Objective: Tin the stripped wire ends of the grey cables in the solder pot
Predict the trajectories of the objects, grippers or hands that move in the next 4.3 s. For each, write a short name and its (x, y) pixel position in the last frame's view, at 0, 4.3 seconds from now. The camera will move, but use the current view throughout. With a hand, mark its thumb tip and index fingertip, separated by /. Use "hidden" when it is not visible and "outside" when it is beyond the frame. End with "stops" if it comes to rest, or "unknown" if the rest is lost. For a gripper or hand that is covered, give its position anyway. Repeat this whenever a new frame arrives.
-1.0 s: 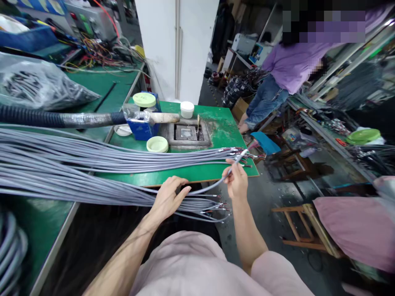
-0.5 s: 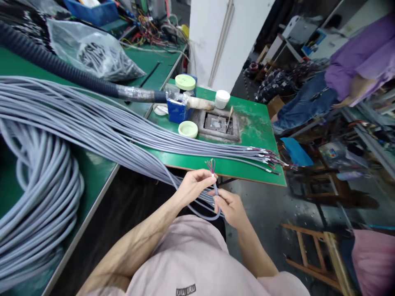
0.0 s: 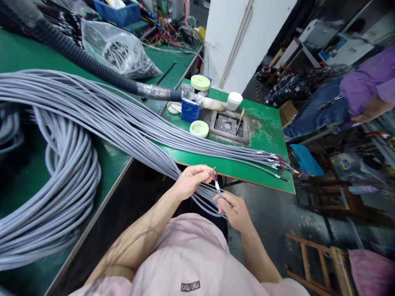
grey cable with stripped wire ends: (220, 196) (202, 198)
left hand: (212, 173)/(214, 174) (189, 189)/(196, 172)
right hand: (220, 198)/(212, 202) (199, 172)/(205, 179)

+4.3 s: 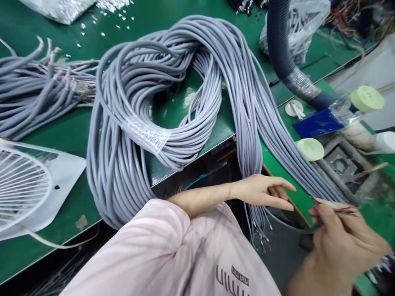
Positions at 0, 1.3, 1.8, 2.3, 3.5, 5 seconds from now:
grey cable with stripped wire ends: (296, 229) (316, 221) (305, 218) (306, 219) (297, 206) (291, 202)
left hand: (292, 212)/(297, 197) (288, 221)/(281, 217) (231, 157)/(230, 150) unknown
right hand: (315, 205)/(317, 217) (348, 187)/(345, 196) (333, 190)/(336, 200) (333, 193)/(339, 201) (313, 149)/(311, 153) (349, 168)/(347, 170)

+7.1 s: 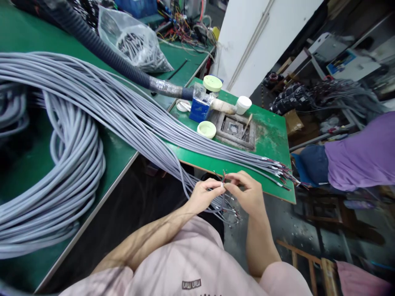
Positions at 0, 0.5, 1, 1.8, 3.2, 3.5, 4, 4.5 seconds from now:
grey cable with stripped wire ends: (213, 212) (208, 217) (208, 216) (206, 212) (185, 191) (190, 190) (194, 187) (212, 215)
left hand: (225, 189)/(226, 187) (224, 189)/(224, 188) (217, 183)/(219, 182) (220, 184)/(219, 182) (219, 182)/(217, 182) (223, 185)/(219, 184) (221, 185)/(217, 182) (224, 186)/(222, 185)
right hand: (227, 181)/(225, 179) (243, 167)/(241, 171) (222, 174)/(219, 177) (219, 170)/(218, 175) (222, 170)/(221, 175) (226, 171)/(225, 178) (231, 171)/(232, 177) (263, 174)/(259, 179)

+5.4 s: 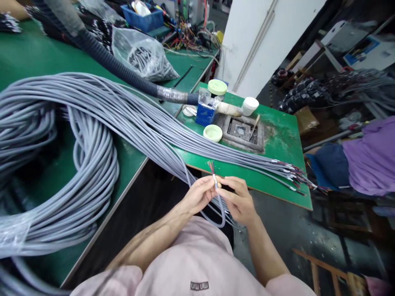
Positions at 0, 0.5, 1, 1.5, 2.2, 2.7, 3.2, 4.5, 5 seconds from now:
grey cable with stripped wire ends: (217, 225) (243, 189) (230, 156) (226, 155) (235, 150) (232, 137) (231, 139) (218, 234) (220, 234)
left hand: (218, 180)/(221, 181) (199, 171)/(203, 168) (201, 163)/(202, 155) (201, 164)/(202, 154) (201, 164)/(202, 154) (207, 154)/(208, 142) (207, 154)/(208, 144) (226, 183)/(229, 191) (228, 187)/(229, 195)
right hand: (226, 196)/(217, 191) (247, 140)/(240, 138) (228, 110)/(225, 116) (219, 111)/(219, 116) (244, 105)/(242, 111) (254, 108)/(251, 114) (250, 109)/(248, 115) (226, 212)/(222, 206) (235, 209)/(229, 200)

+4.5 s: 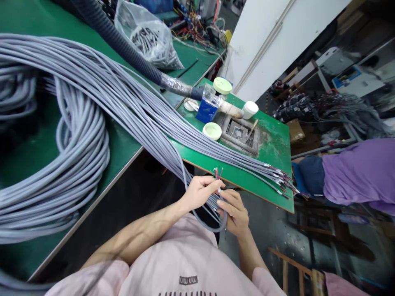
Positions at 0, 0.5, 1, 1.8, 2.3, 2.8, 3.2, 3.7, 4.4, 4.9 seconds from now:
left hand: (223, 181)/(225, 190) (225, 185)/(224, 193) (223, 185)/(215, 184) (221, 181)/(215, 185) (220, 182)/(216, 184) (223, 181)/(218, 183) (222, 193)/(224, 191) (219, 178)/(220, 177) (224, 177)/(222, 176) (226, 176)/(222, 178)
right hand: (220, 209)/(217, 203) (229, 206)/(224, 198) (215, 201)/(216, 212) (216, 201)/(215, 211) (218, 199)/(213, 207) (221, 197)/(215, 205) (221, 197)/(216, 208) (217, 198)/(212, 206) (221, 194)/(215, 204) (223, 193)/(217, 205)

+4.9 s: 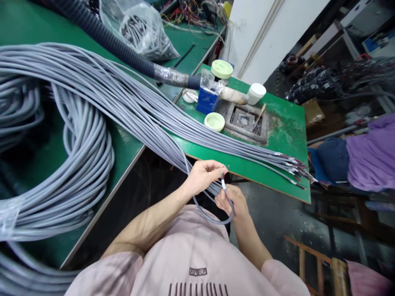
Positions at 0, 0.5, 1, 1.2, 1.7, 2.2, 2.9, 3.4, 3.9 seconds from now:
grey cable with stripped wire ends: (218, 223) (219, 222) (220, 221) (219, 220) (219, 216) (218, 214) (217, 214) (226, 186) (229, 194)
left hand: (230, 169)/(226, 172) (228, 167)/(224, 171) (228, 167)/(225, 171) (227, 167)/(224, 171) (228, 174)/(226, 175) (225, 175)/(224, 177) (221, 170)/(221, 170) (214, 164)/(215, 166) (214, 156)/(215, 159)
right hand: (227, 187)/(222, 199) (227, 187)/(223, 199) (228, 188)/(223, 198) (228, 188)/(224, 198) (222, 190)/(219, 187) (225, 175)/(225, 176) (224, 168)/(225, 172) (217, 169)/(221, 170) (219, 153)/(223, 161)

